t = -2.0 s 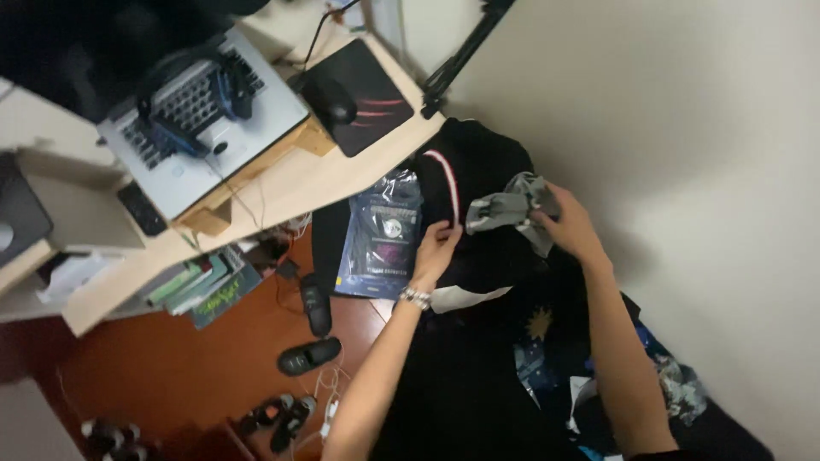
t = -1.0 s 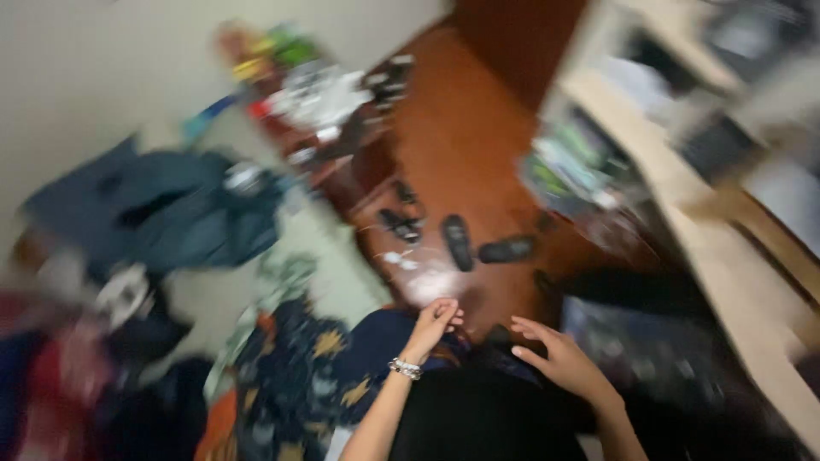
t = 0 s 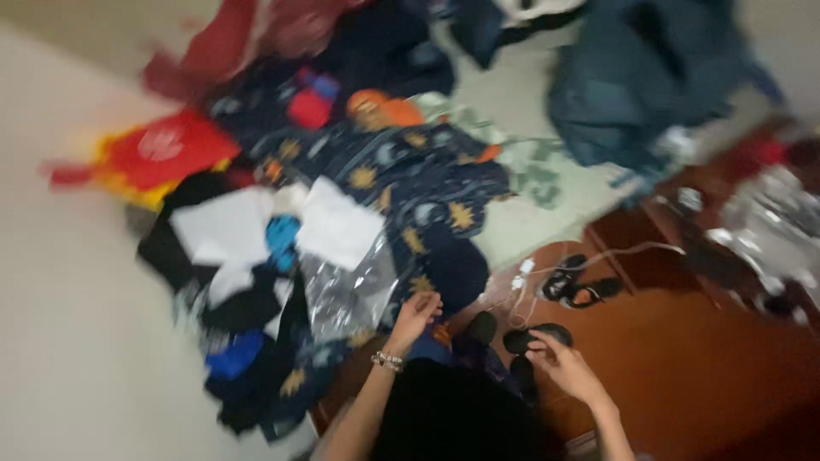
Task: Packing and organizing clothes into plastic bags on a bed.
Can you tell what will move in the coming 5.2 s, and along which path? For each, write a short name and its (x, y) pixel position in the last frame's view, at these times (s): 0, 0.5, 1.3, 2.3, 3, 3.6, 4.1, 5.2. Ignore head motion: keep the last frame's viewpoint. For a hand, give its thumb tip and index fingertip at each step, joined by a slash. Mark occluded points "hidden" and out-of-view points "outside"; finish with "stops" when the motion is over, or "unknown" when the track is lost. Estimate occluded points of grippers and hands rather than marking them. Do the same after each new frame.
clear plastic zip bag: (348, 284) (348, 284) (348, 284) (348, 284) (348, 284) (348, 284) (353, 268) (297, 282)
white tissue paper sheet: (224, 228) (224, 228) (224, 228) (296, 211) (337, 228) (391, 303) (399, 308) (365, 275)
white tissue paper sheet: (340, 224) (340, 224) (340, 224) (340, 224) (374, 231) hidden hidden hidden
left hand: (436, 298)/(439, 297) (361, 319)/(367, 318) (275, 263)/(270, 260) (311, 242)/(309, 228) (342, 263)/(345, 253) (357, 286)/(356, 286) (324, 269)/(321, 266) (332, 306)/(346, 299)
right hand: (531, 355)/(531, 331) (449, 333)/(447, 314) (400, 330)/(397, 323) (356, 321)/(365, 312) (372, 339)/(388, 336) (400, 322)/(402, 322) (412, 323)/(418, 332) (362, 263)/(373, 261)

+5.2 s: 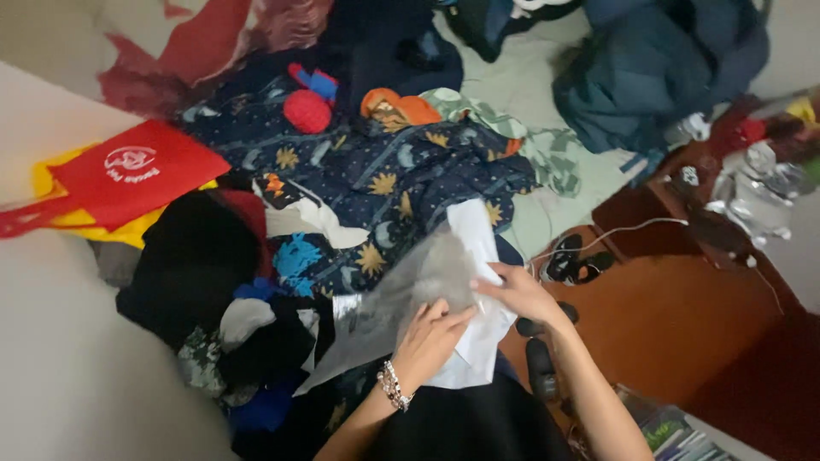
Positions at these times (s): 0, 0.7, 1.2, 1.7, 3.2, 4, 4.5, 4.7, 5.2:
clear plastic zip bag: (391, 314) (551, 228) (524, 289) (502, 272) (497, 276) (483, 275) (499, 242) (488, 248) (483, 264)
white tissue paper sheet: (468, 295) (580, 298) (599, 323) (585, 322) (488, 345) (525, 339) (440, 328) (451, 315) (451, 306)
left hand: (452, 335)/(464, 325) (423, 243)/(464, 259) (411, 247)/(410, 216) (367, 216)/(379, 220) (474, 309)/(453, 303) (430, 290)/(445, 286) (431, 295)/(438, 273) (409, 300)/(430, 271) (430, 296)/(445, 270)
right hand: (474, 284)/(475, 279) (623, 303)/(605, 271) (657, 321)/(645, 303) (629, 331)/(625, 324) (479, 289)/(483, 288) (521, 317)/(524, 306) (466, 279)/(453, 265) (473, 285)/(475, 277) (440, 314)/(444, 307)

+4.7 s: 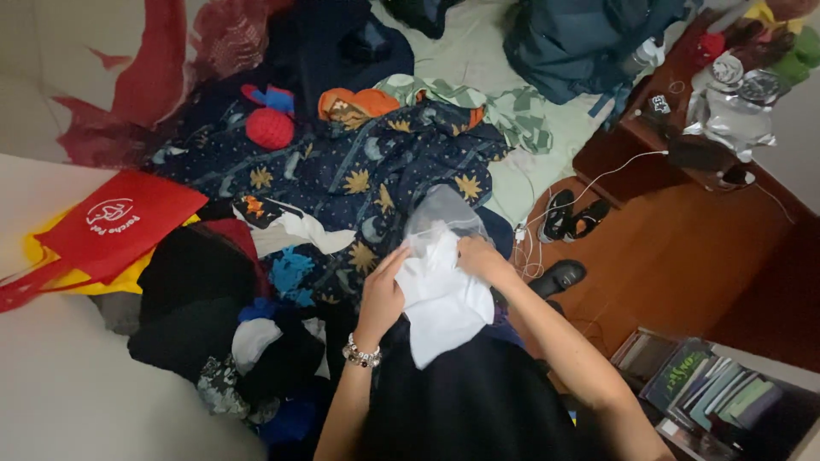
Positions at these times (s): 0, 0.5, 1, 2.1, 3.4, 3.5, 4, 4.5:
clear plastic zip bag: (443, 215) (436, 233) (454, 274) (407, 295) (426, 283) stops
white tissue paper sheet: (442, 292) (438, 282) (428, 248) (411, 285) hidden hidden hidden hidden
left hand: (390, 284)/(406, 252) (408, 275)/(417, 247) (462, 324)/(484, 295) (369, 288)/(383, 285) (422, 286)/(423, 279) (421, 285)/(422, 279) (417, 295)/(418, 291) (420, 295)/(422, 290)
right hand: (457, 258)/(459, 250) (430, 292)/(432, 285) (409, 263)/(412, 257) (469, 263)/(465, 256) (439, 284)/(439, 274) (440, 283)/(441, 273) (441, 292)/(441, 276) (441, 296)/(441, 289)

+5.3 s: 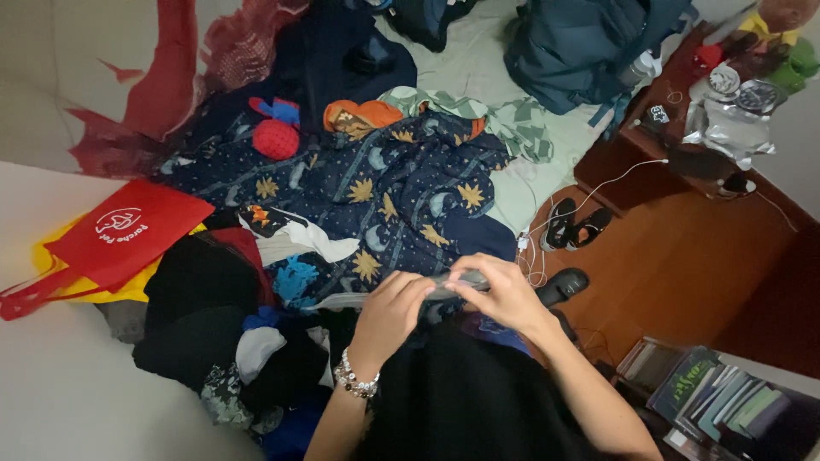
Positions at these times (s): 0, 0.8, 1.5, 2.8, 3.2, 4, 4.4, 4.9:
clear plastic zip bag: (433, 289) (431, 274) (432, 275) (442, 271) (453, 270) (435, 285) (436, 275) (430, 288)
left hand: (428, 292)/(430, 284) (435, 295)/(434, 286) (425, 297)/(427, 288) (427, 300)/(427, 293) (428, 303)/(425, 297) (408, 299)/(405, 294) (416, 303)/(417, 299) (428, 306)/(425, 301)
right hand: (453, 285)/(456, 269) (449, 292)/(450, 281) (453, 288)/(452, 277) (444, 296)/(440, 287) (440, 300)/(436, 287) (444, 291)/(442, 281) (441, 297)/(441, 289) (436, 307)/(437, 302)

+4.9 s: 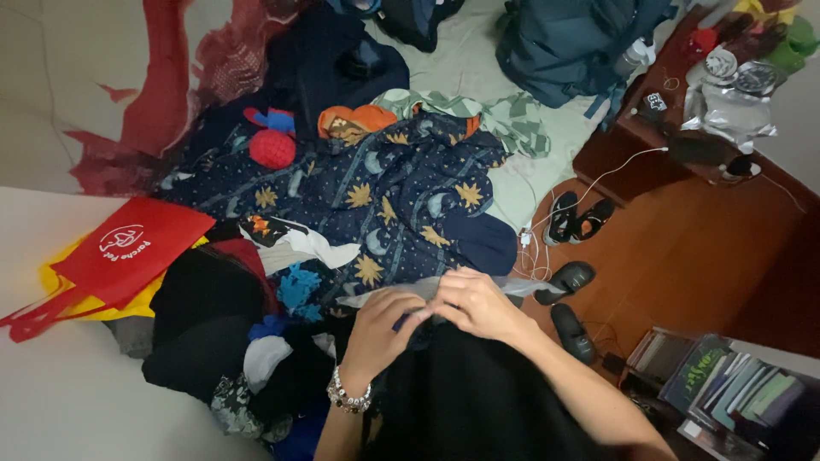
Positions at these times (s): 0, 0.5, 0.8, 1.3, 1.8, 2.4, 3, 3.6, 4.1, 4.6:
clear plastic zip bag: (425, 292) (415, 297) (415, 288) (378, 289) (408, 296) (409, 306) (428, 307) (436, 269) (435, 244) (473, 244)
left hand: (423, 310)/(420, 306) (393, 309)/(391, 306) (403, 309)/(398, 293) (337, 295)/(337, 293) (400, 307)/(387, 289) (381, 325)/(388, 314) (379, 320)/(381, 312) (383, 290)/(382, 284) (319, 253)/(307, 236) (404, 259)/(409, 251)
right hand: (433, 311)/(434, 306) (434, 313)/(441, 305) (426, 302)/(433, 296) (432, 298)/(439, 292) (423, 296)/(429, 288) (445, 318)/(454, 310) (482, 302)/(494, 300) (488, 259)/(488, 242) (493, 246)/(492, 248) (562, 187)/(547, 183)

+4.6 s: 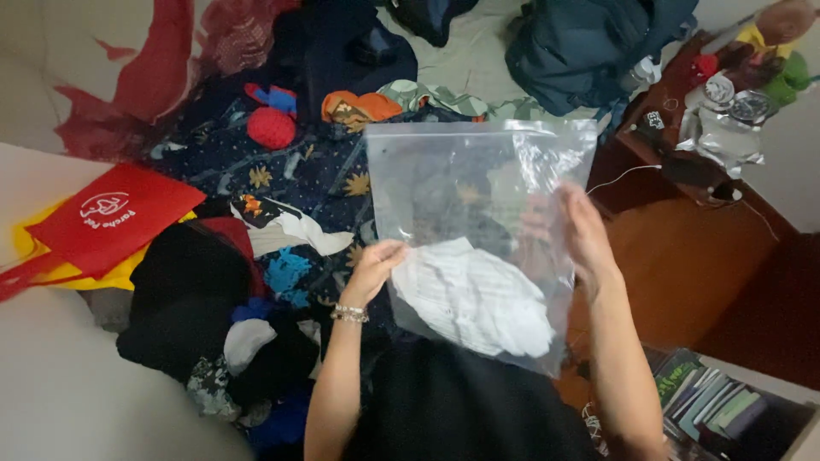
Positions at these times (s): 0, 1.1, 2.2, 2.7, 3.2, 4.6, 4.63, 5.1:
clear plastic zip bag: (477, 243) (446, 259) (434, 257) (426, 254) (436, 258) (420, 248) (419, 248) (417, 254)
white tissue paper sheet: (471, 297) (442, 266) (450, 260) (434, 260) (445, 267) (426, 245) (426, 245) (420, 250)
left hand: (404, 253)/(408, 245) (367, 261)/(365, 251) (413, 279)/(397, 251) (385, 238)/(383, 232) (405, 264)/(396, 251) (397, 255)/(384, 233) (400, 258)/(379, 231) (381, 269)/(376, 247)
right hand: (573, 195)/(557, 189) (524, 249)/(525, 225) (458, 233)/(470, 215) (468, 228)/(475, 200) (484, 202)/(474, 198) (440, 249)/(473, 206) (440, 248)/(475, 206) (461, 252)/(469, 227)

